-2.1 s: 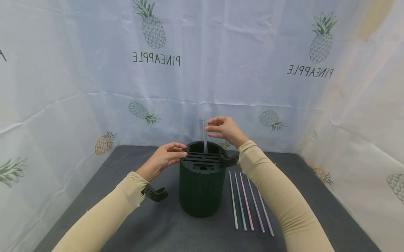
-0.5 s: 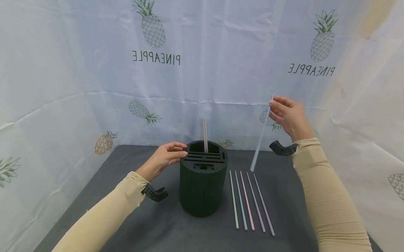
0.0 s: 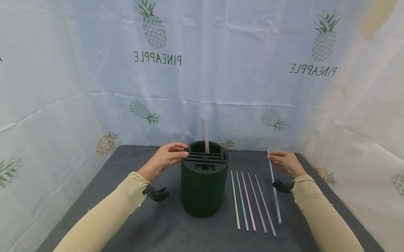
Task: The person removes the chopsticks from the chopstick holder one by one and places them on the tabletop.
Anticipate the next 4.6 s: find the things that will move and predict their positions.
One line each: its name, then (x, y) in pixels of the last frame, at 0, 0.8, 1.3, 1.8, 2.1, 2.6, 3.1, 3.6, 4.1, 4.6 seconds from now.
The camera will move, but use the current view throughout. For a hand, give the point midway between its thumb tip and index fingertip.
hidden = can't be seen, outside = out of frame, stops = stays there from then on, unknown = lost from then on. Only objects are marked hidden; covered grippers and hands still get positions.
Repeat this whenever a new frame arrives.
light blue chopstick: (274, 185) (272, 207) stops
pale green chopstick: (206, 143) (206, 143) (206, 143) (206, 143) (206, 143) (206, 143) (206, 143) (206, 143) (208, 141) (217, 132)
right hand: (271, 156) (264, 182) (263, 184) (263, 184) (264, 179) (263, 138) (230, 113) (208, 122) (207, 127) (220, 109)

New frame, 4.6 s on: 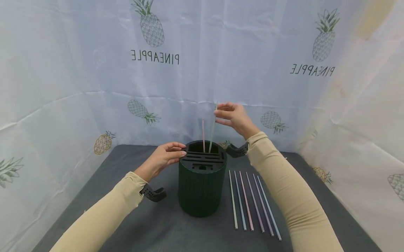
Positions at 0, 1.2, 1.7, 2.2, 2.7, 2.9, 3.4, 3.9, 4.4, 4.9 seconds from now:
pale green chopstick: (213, 132) (276, 175) (278, 201) (276, 207) stops
right hand: (217, 109) (275, 149) (271, 175) (266, 183) (266, 184) (265, 185) (265, 185) (259, 162) (237, 116) (212, 116)

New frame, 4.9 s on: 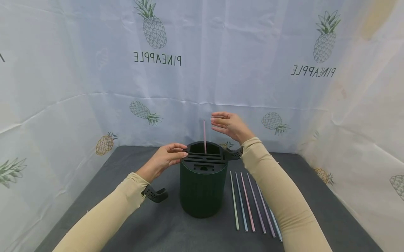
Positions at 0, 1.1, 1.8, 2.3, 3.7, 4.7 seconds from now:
pink chopstick: (205, 143) (205, 143) (244, 112) (283, 158) (284, 210) hidden
right hand: (213, 117) (203, 125) (257, 82) (287, 132) (272, 187) unknown

